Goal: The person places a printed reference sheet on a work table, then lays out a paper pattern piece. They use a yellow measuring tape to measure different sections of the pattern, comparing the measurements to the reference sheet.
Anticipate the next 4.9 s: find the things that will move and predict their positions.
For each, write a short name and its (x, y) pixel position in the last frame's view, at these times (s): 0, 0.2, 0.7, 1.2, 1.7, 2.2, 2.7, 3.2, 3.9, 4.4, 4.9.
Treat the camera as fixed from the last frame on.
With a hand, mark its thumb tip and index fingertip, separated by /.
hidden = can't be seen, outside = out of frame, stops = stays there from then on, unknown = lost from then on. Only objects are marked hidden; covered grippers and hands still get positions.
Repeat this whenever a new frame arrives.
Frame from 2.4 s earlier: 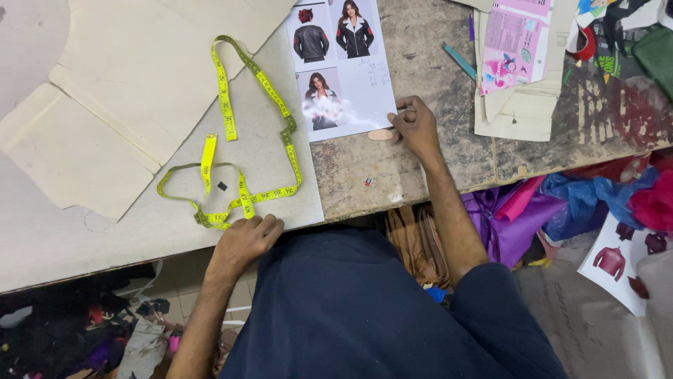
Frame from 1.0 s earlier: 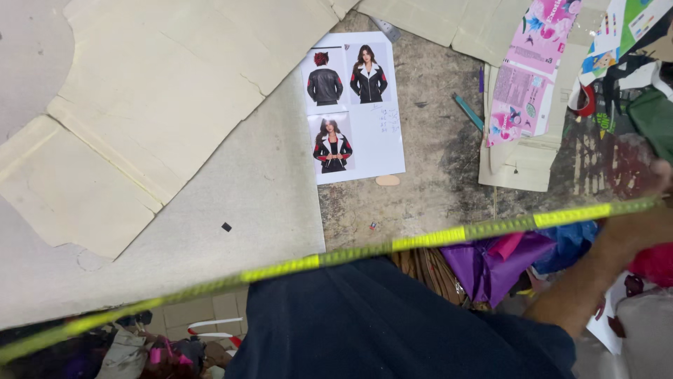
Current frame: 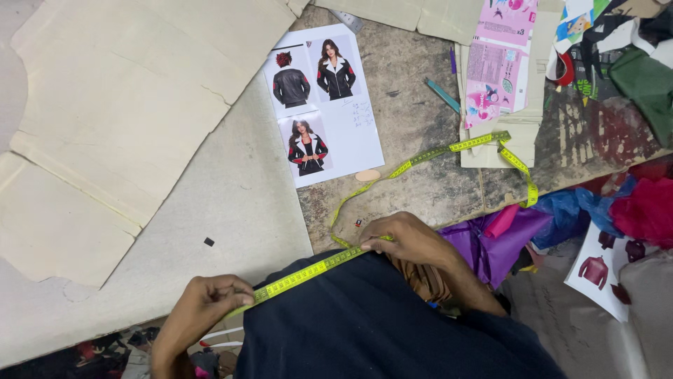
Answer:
yellow measuring tape: (352, 196) (352, 196) (349, 207) (352, 225) (353, 221) (352, 220) (357, 230) (342, 252) (223, 333) outside (151, 349)
left hand: (253, 297)/(256, 296) (250, 320)/(249, 322) (197, 296)/(197, 285) (190, 269)/(187, 262) (190, 268)/(186, 260) (190, 267)/(186, 259) (238, 295)/(243, 280) (126, 300)/(124, 292) outside outside outside
right hand: (363, 248)/(361, 243) (369, 244)/(368, 238) (376, 223)/(368, 213) (366, 162)/(356, 133) (365, 163)/(360, 127) (364, 162)/(366, 128) (283, 287)/(271, 241) (231, 296)/(222, 290) (83, 301)/(96, 301) (4, 374)/(6, 361) (450, 334)/(460, 334)

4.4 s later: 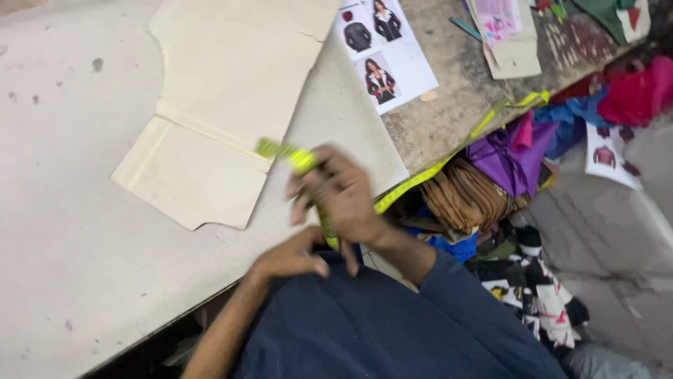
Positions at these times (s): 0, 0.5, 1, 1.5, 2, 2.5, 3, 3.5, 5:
yellow measuring tape: (394, 195) (329, 247) (291, 266) (299, 198) (282, 231) (228, 186) (229, 188) (244, 193) (235, 192)
left hand: (323, 256)/(329, 239) (95, 310)/(88, 312) (289, 281)/(284, 270) (232, 233)/(228, 236) (240, 238)/(240, 239) (168, 165)/(157, 164) (152, 170)/(156, 167) (219, 186)/(190, 169) (248, 194)/(189, 177)
right hand: (333, 169)/(326, 166) (553, 177)/(561, 175) (331, 251)/(319, 238) (365, 213)/(350, 187) (301, 229)/(298, 232) (259, 196)/(271, 205) (282, 205)/(269, 199) (287, 205)/(268, 202) (291, 211)/(276, 206)

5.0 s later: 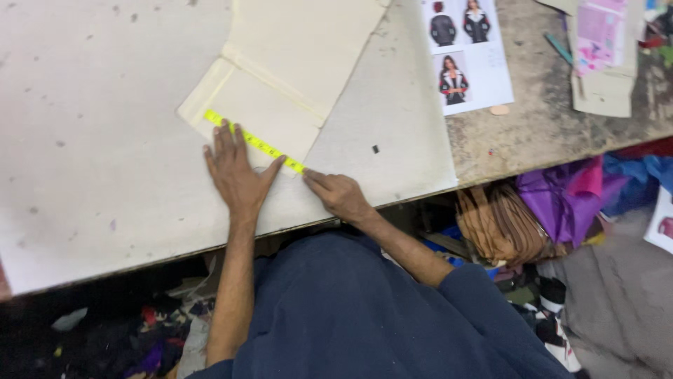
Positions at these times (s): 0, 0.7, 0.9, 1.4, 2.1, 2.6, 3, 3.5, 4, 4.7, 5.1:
yellow measuring tape: (271, 153) (266, 149) (265, 148) (265, 149) (267, 151) (267, 151) (274, 147) (299, 153) (301, 149) (303, 149) (315, 143)
peach tailor's chalk: (500, 109) (500, 109) (500, 109) (500, 109) (500, 109) (500, 109) (500, 109) (500, 109) (504, 106) (510, 102) (520, 99)
left hand: (283, 158)/(234, 126) (283, 157)/(234, 126) (283, 158)/(233, 127) (283, 157)/(233, 126) (280, 157)/(231, 127) (282, 159)/(229, 126) (302, 167)/(232, 123) (315, 164)/(245, 117) (316, 157)/(249, 111) (318, 159)/(253, 110) (330, 153)/(263, 106)
right hand: (319, 187)/(306, 178) (317, 182)/(307, 176) (317, 182)/(306, 176) (316, 181)/(307, 177) (315, 186)/(307, 179) (312, 185)/(308, 179) (320, 188)/(312, 178) (454, 56)/(459, 56) (459, 51)/(468, 52) (531, 111)/(530, 87) (528, 111)/(532, 90)

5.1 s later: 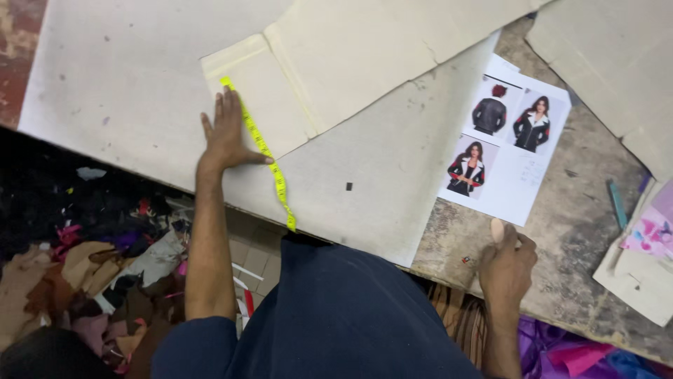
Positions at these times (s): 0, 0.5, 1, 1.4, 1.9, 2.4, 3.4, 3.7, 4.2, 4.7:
yellow measuring tape: (263, 149) (266, 150) (256, 141) (254, 141) (254, 137) (257, 133) (260, 132) (258, 132) (263, 149) (263, 149)
peach tailor's chalk: (497, 230) (473, 235) (269, 184) (275, 177) (211, 61) (208, 66) (277, 37) (286, 29) outside outside
left hand: (271, 166)/(230, 92) (269, 174)/(227, 92) (259, 139)/(222, 89) (238, 121)/(211, 85) (234, 118)/(207, 79) (241, 115)/(213, 76) (244, 112)/(219, 73) (242, 109)/(217, 69) (281, 83)/(265, 36) (296, 82)/(284, 34)
right hand: (491, 247)/(509, 228) (450, 228)/(457, 224) (256, 189)/(245, 159) (254, 176)/(249, 159) (198, 60)/(187, 48) (201, 62)/(185, 47) (267, 19)/(256, 9) (274, 10)/(264, 2) outside outside

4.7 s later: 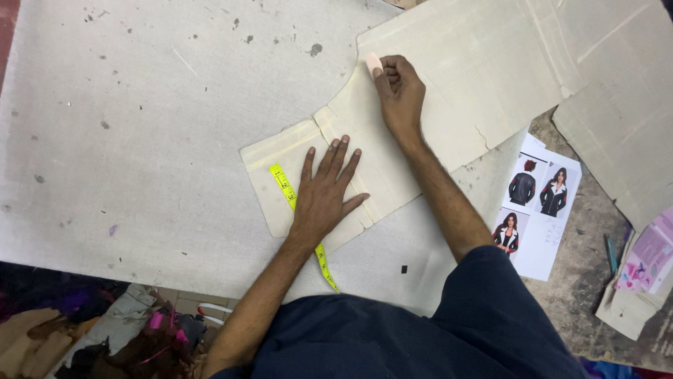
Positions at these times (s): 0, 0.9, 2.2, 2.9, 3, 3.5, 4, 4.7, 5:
yellow measuring tape: (320, 251) (320, 251) (320, 251) (320, 251) (320, 251) (320, 251) (320, 251) (447, 303) (625, 294)
peach tailor's chalk: (373, 63) (341, 110) (303, 141) (208, 200) (179, 271) (441, 257) (419, 276) (564, 284) (578, 244)
left hand: (369, 196)/(358, 150) (367, 199)/(349, 155) (364, 201)/(344, 166) (363, 202)/(350, 158) (362, 203)/(350, 159) (364, 211)/(351, 169) (366, 217)/(354, 181) (387, 231)/(380, 194) (406, 237)/(407, 214)
right hand: (373, 72)/(375, 65) (340, 112)/(347, 106) (318, 140)/(312, 134) (222, 204)/(211, 199) (210, 259)/(197, 255) (437, 264)/(445, 252) (410, 284)/(412, 275) (566, 297)/(564, 283) outside

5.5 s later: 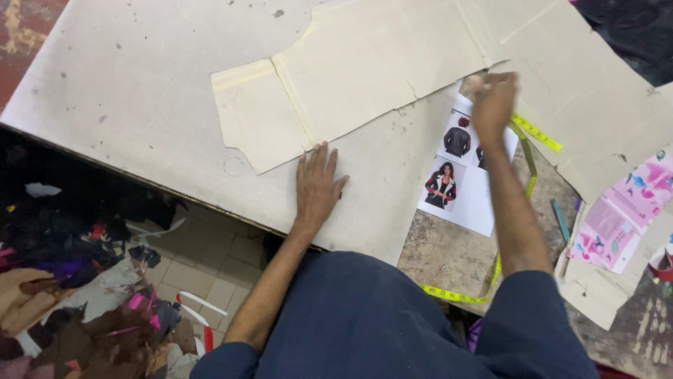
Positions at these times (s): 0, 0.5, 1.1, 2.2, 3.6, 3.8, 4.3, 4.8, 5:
yellow measuring tape: (531, 181) (531, 181) (531, 181) (531, 181) (531, 181) (531, 181) (531, 181) (487, 170) (350, 292)
cream paper pattern piece: (373, 63) (373, 63) (373, 63) (373, 63) (323, 100) (278, 84) (317, 91) (336, 92) (336, 92)
peach tailor's chalk: (474, 83) (312, 130) (275, 62) (314, 139) (359, 223) (414, 232) (425, 244) stops
left hand: (348, 177)/(335, 150) (330, 172)/(312, 147) (321, 166)/(310, 147) (320, 167)/(310, 147) (279, 94)/(259, 85) (231, 91)/(210, 82) (277, 134)/(285, 136) (396, 246)/(410, 200) (331, 292)/(323, 296)
right hand: (471, 83)/(478, 74) (313, 138)/(315, 121) (274, 66)/(276, 54) (316, 144)/(317, 136) (362, 221)/(359, 218) (411, 245)/(410, 234) (514, 191)/(537, 187) (426, 216)/(420, 203) (390, 307)/(388, 305)

